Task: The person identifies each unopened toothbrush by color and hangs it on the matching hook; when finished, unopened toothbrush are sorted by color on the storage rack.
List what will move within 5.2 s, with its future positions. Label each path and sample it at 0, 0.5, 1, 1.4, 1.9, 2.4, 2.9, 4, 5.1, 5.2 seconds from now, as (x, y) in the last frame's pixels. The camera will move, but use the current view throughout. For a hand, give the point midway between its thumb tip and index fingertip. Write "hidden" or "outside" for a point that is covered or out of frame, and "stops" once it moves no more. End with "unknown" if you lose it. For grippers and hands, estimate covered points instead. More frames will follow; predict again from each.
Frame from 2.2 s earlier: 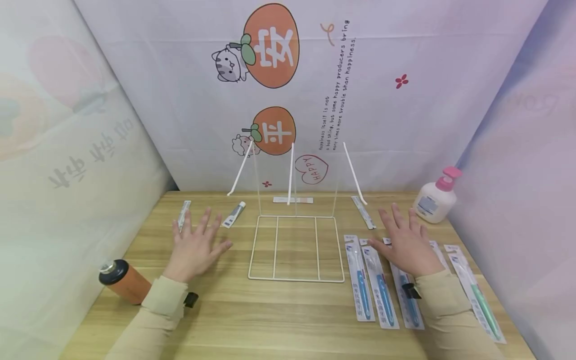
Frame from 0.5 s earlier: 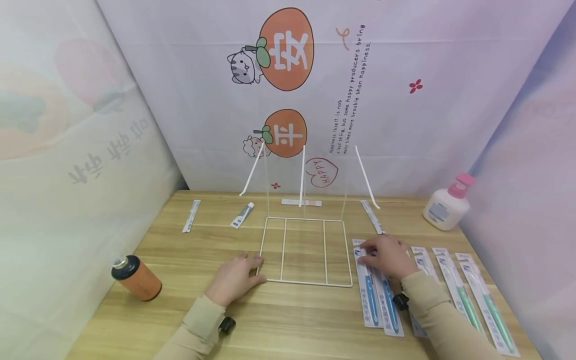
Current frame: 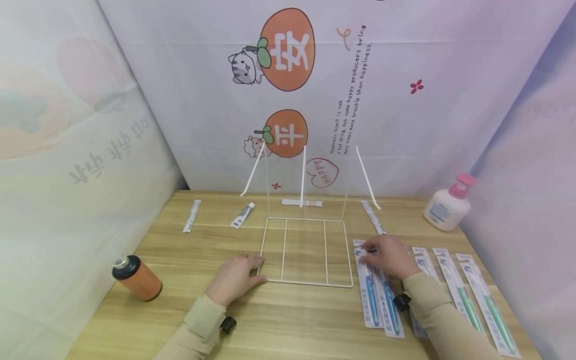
packaged blue toothbrush: (368, 284) (366, 277) (357, 248) (328, 244) (302, 242) (303, 221) (301, 196) (302, 181) stops
right hand: (366, 252) (365, 243) (360, 225) (335, 230) (306, 227) (307, 208) (308, 181) (308, 166) (351, 199) (360, 205)

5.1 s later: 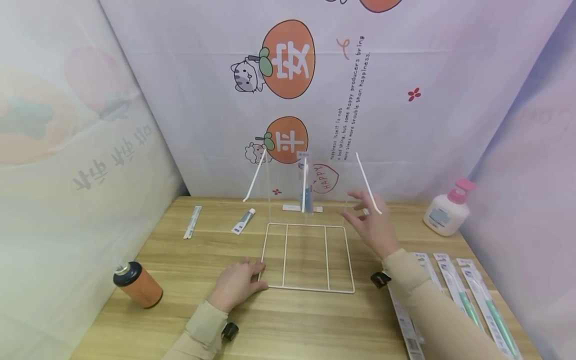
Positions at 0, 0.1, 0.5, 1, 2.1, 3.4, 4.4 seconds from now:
packaged blue toothbrush: (402, 315) (402, 315) (402, 315) (399, 307) (405, 310) (401, 299) (335, 259)
right hand: (351, 203) (360, 210) (383, 244) (385, 271) (390, 269) (390, 262) (337, 237)

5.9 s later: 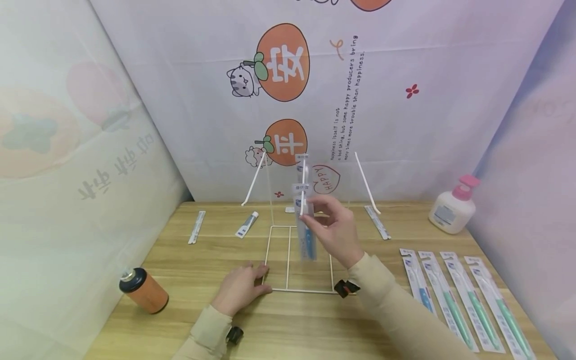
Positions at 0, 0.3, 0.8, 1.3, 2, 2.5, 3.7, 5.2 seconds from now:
packaged blue toothbrush: (306, 224) (307, 210) (302, 200) (303, 197) (308, 191) stops
packaged blue toothbrush: (420, 289) (420, 289) (420, 289) (420, 289) (420, 289) (420, 289) (423, 302) (380, 271)
right hand: (310, 210) (311, 194) (309, 184) (310, 183) (340, 211) (401, 248) (415, 266) (378, 237)

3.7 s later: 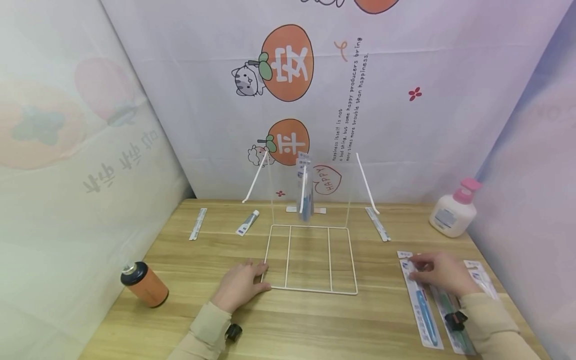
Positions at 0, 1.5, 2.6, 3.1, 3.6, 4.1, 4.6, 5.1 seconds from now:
packaged blue toothbrush: (420, 301) (375, 270) (304, 249) (303, 218) (303, 203) stops
right hand: (414, 269) (378, 238) (307, 232) (310, 204) (310, 189) (312, 187) (314, 189) (349, 207)

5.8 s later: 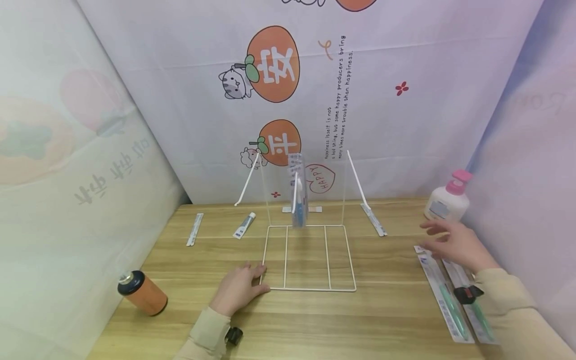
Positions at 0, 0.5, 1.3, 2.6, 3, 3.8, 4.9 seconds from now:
packaged green toothbrush: (445, 295) (445, 295) (444, 296) (406, 254) (389, 257) (363, 224) (344, 187)
right hand: (424, 234) (429, 253) (433, 262) (410, 224) (399, 235) (372, 209) (352, 171)

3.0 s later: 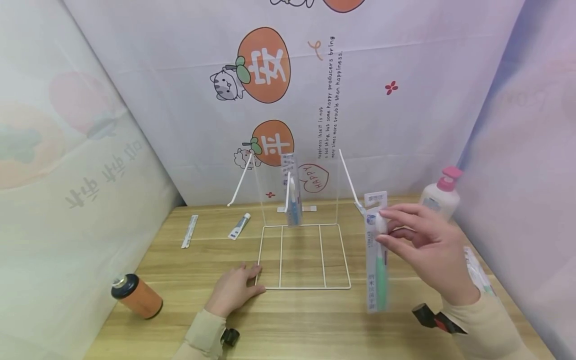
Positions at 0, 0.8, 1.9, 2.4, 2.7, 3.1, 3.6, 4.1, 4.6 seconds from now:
packaged green toothbrush: (377, 253) (354, 222) (337, 185) stops
right hand: (389, 231) (363, 207) (344, 170) (345, 169) (352, 173) (377, 184) (417, 202) (460, 242) (458, 261)

